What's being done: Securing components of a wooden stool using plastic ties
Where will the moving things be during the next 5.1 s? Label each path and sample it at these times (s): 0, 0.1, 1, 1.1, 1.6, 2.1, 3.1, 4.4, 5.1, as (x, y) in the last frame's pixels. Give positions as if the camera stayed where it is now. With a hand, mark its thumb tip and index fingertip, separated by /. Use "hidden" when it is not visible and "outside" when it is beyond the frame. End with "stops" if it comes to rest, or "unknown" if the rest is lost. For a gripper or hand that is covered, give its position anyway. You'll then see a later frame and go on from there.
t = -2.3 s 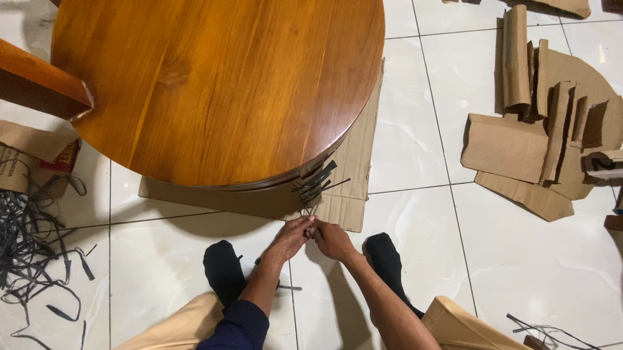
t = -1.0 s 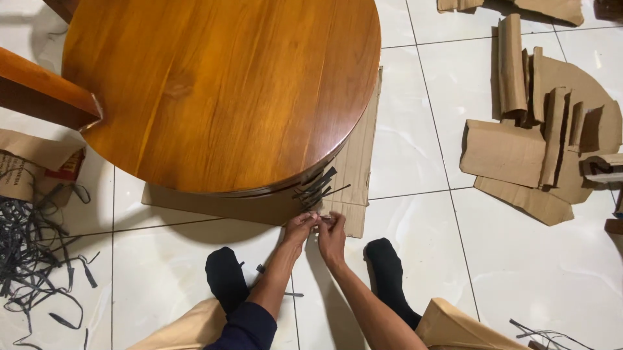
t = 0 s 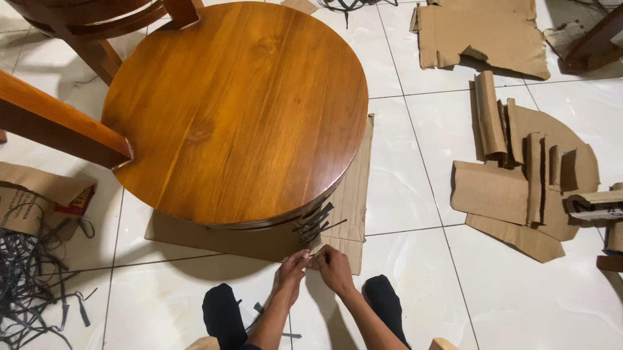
left hand: (307, 256)/(309, 251) (313, 259)/(314, 252) (312, 252)/(312, 258) (312, 252)/(312, 260) (302, 258)/(300, 262) (297, 258)/(295, 260) (312, 244)/(305, 257) (315, 254)/(311, 254) (313, 254)/(306, 257)
right hand: (320, 258)/(319, 261) (323, 251)/(322, 255) (319, 250)/(313, 260) (319, 251)/(314, 259) (325, 246)/(323, 251) (331, 249)/(331, 241) (323, 245)/(322, 253) (320, 256)/(320, 254) (320, 253)/(321, 256)

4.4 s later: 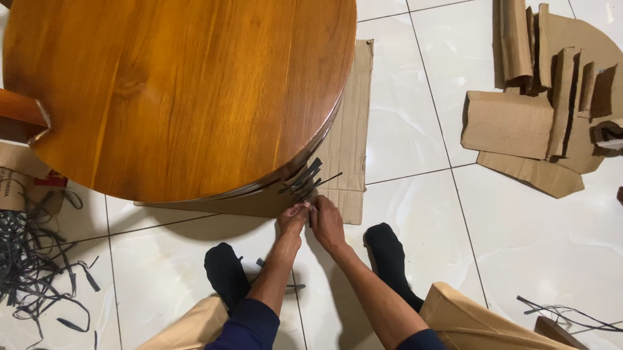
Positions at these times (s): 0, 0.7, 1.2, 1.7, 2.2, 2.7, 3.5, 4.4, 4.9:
left hand: (310, 203)/(305, 203) (308, 203)/(301, 206) (307, 205)/(305, 207) (301, 208)/(299, 206) (294, 202)/(306, 202) (305, 205)/(303, 211) stops

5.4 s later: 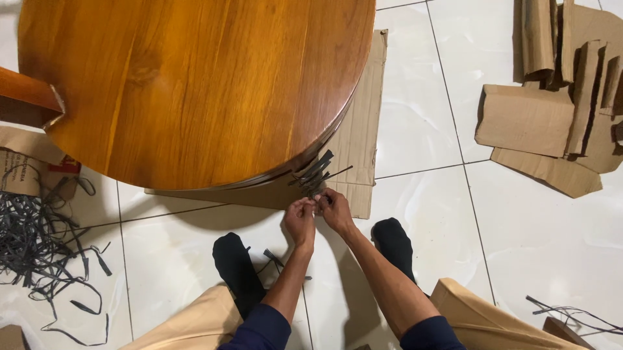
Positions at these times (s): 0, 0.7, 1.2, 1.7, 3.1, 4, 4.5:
round-seat wooden chair: (196, 52) (196, 52) (196, 52) (196, 52) (183, 26) (176, 10) (108, 46)
black plastic tie: (316, 199) (316, 200) (317, 198) (318, 197) (319, 185) stops
left hand: (309, 205)/(307, 199) (309, 202)/(313, 211) (314, 198)/(314, 207) (308, 193)/(309, 198) (86, 118)/(33, 90) (91, 96)/(61, 80) (45, 113)/outside
right hand: (316, 198)/(314, 203) (318, 200)/(315, 202) (318, 202)/(314, 201) (324, 196)/(325, 193) (335, 57)/(357, 64) (349, 11)/outside (264, 131)/(336, 85)

